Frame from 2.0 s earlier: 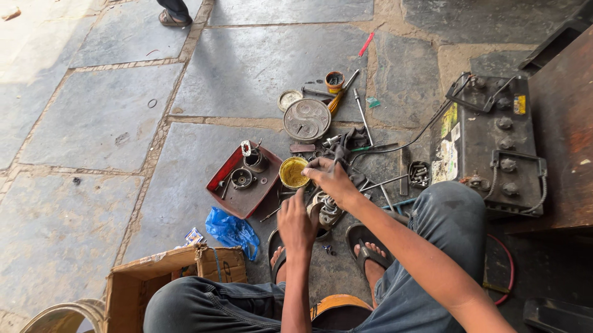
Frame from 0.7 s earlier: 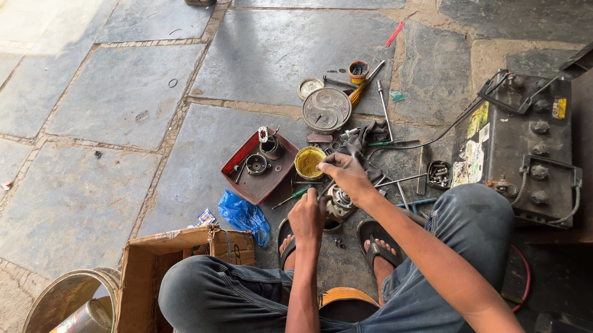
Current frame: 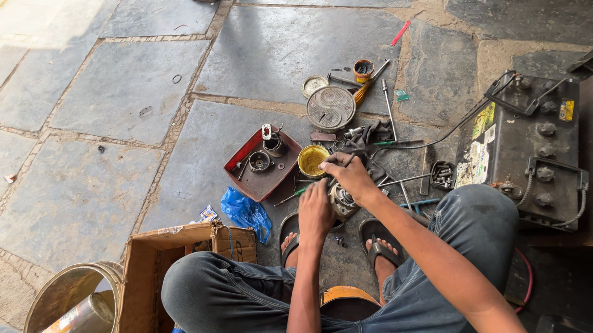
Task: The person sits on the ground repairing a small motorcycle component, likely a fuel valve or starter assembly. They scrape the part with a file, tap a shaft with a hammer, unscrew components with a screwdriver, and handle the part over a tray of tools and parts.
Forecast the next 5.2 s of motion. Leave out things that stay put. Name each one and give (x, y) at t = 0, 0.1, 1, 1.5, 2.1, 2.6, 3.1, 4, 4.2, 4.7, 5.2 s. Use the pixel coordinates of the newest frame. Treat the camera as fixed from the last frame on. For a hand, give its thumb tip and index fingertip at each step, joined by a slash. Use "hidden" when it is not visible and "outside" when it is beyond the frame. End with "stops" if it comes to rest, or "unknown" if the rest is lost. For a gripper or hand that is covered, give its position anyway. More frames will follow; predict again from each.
left hand: (333, 198)/(321, 180) (329, 197)/(322, 183) (335, 199)/(317, 184) (332, 199)/(315, 198) (336, 196)/(316, 198) (331, 207)/(326, 184) (340, 200)/(322, 176) (347, 210)/(320, 190) (346, 207)/(312, 186) (345, 206)/(313, 186) (342, 205)/(311, 179)

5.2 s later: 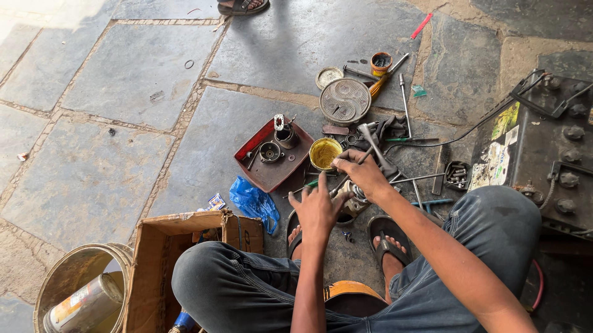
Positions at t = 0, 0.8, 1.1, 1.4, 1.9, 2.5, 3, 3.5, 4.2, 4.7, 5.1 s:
left hand: (355, 200)/(323, 173) (351, 204)/(324, 177) (360, 204)/(330, 167) (346, 196)/(322, 168) (349, 199)/(327, 172) (343, 201)/(335, 177) (335, 200)/(334, 188) (340, 195)/(328, 189) (341, 194)/(329, 186) (341, 195)/(329, 189) (338, 198)/(332, 191)
right hand: (337, 162)/(333, 162) (338, 161)/(336, 163) (337, 161)/(334, 162) (336, 162)/(334, 163) (337, 161)/(334, 162) (337, 161)/(334, 162) (340, 158)/(338, 160) (374, 144)/(374, 148) (384, 151)/(380, 148) (378, 142)/(364, 148) (382, 146)/(372, 153)

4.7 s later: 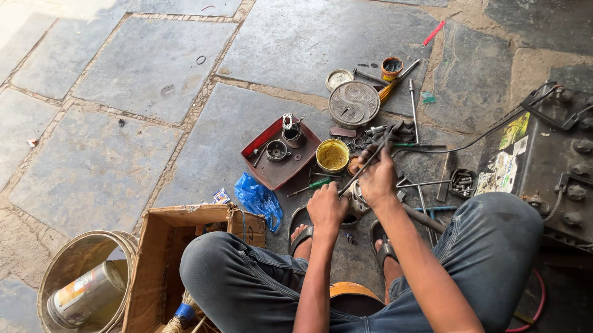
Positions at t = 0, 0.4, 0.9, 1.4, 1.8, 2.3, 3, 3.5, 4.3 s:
T-handle socket wrench: (364, 167) (363, 172) (441, 179) (455, 208) (458, 208) (458, 199) (432, 190) (407, 198) (389, 192)
left hand: (347, 196)/(335, 190) (344, 199)/(338, 192) (326, 213)/(319, 215) (381, 285)/(379, 281) (382, 276)/(378, 278) (378, 279)/(375, 278) (296, 148)/(287, 148) (360, 230)/(337, 192) (361, 222)/(344, 193)
right hand: (387, 145)/(372, 151) (390, 149)/(380, 156) (474, 168)/(455, 177) (493, 196)/(476, 206) (497, 196)/(480, 208) (487, 182)/(476, 185) (460, 172)/(447, 176) (434, 182)/(437, 195) (409, 163)/(407, 183)

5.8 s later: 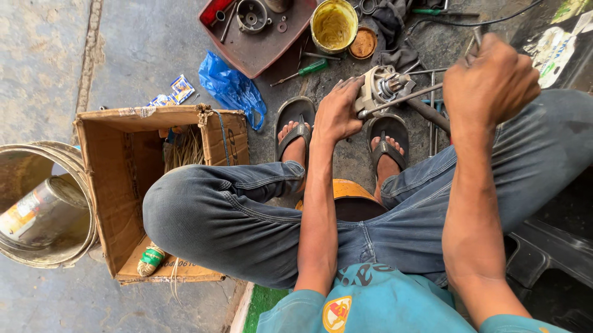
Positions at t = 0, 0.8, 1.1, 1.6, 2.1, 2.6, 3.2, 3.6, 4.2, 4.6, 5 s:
T-handle socket wrench: (428, 90) (421, 84) (421, 90) (421, 94) (427, 85) (412, 79) (383, 74) (380, 77) (395, 68) (405, 75) (404, 69)
metal starter motor assembly: (376, 93) (376, 93) (377, 91) (376, 94) (372, 95) (365, 98) (356, 93) (355, 94) (359, 94) (353, 97) (352, 96)
left hand: (355, 117)/(361, 76) (358, 116)/(360, 75) (358, 117)/(360, 76) (356, 117)/(362, 75) (354, 112)/(358, 70) (348, 123)/(330, 89) (343, 110)/(321, 85) (343, 111)/(325, 99) (358, 104)/(370, 73) (366, 97)/(367, 85) (365, 96)/(368, 86)
right hand: (479, 63)/(480, 63) (451, 23)/(459, 39) (455, 29)/(463, 47) (469, 58)/(471, 63) (420, 50)/(443, 71) (514, 59)/(486, 38) (441, 57)/(437, 40) (434, 24)/(412, 54) (431, 30)/(397, 57) (446, 41)/(411, 41) (433, 37)/(400, 40)

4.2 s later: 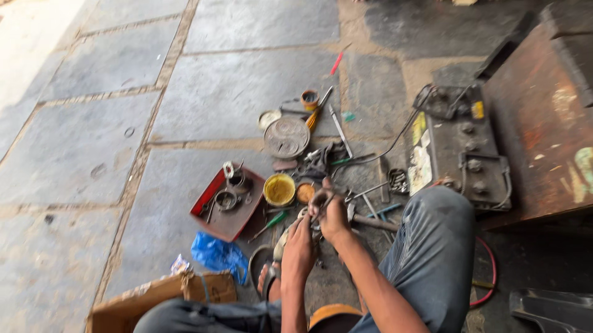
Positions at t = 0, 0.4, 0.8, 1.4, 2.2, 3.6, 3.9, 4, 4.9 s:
T-handle socket wrench: (321, 206) (329, 208) (327, 205) (332, 207) (330, 200) (332, 199) (323, 209) (319, 212) (310, 208)
left hand: (307, 238)/(305, 215) (310, 231)/(307, 223) (310, 231)/(309, 223) (314, 230)/(309, 227) (311, 235)/(311, 215) (314, 238)/(314, 212) (311, 235)/(303, 222) (309, 242)/(302, 215) (308, 238)/(298, 220)
right hand: (332, 178)/(318, 199) (343, 181)/(321, 188) (335, 181)/(315, 190) (341, 176)/(323, 185) (347, 193)/(337, 188) (338, 187)/(331, 185) (330, 187)/(326, 188) (327, 190)/(323, 189) (307, 195)/(306, 197)

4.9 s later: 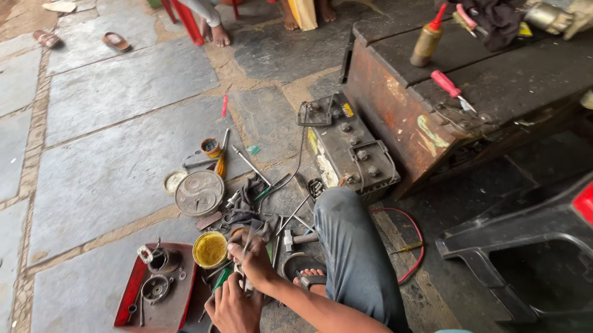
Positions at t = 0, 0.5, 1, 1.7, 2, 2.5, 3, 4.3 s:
T-handle socket wrench: (243, 256) (250, 258) (255, 251) (255, 258) (258, 250) (258, 241) (250, 248) (239, 257)
metal starter motor assembly: (241, 281) (245, 276) (242, 277) (239, 281) (239, 285) (227, 297) (227, 297) hidden
left hand: (254, 287)/(237, 273) (254, 284)/(234, 265) (254, 280)/(236, 262) (257, 277)/(232, 269) (256, 281)/(247, 265) (180, 221)/(107, 216) unknown
right hand: (232, 245)/(232, 248) (242, 236)/(242, 239) (244, 233)/(243, 235) (243, 233)/(243, 235) (243, 233)/(242, 234) (246, 224)/(250, 225) (252, 220)/(256, 224) (230, 237)/(234, 235)

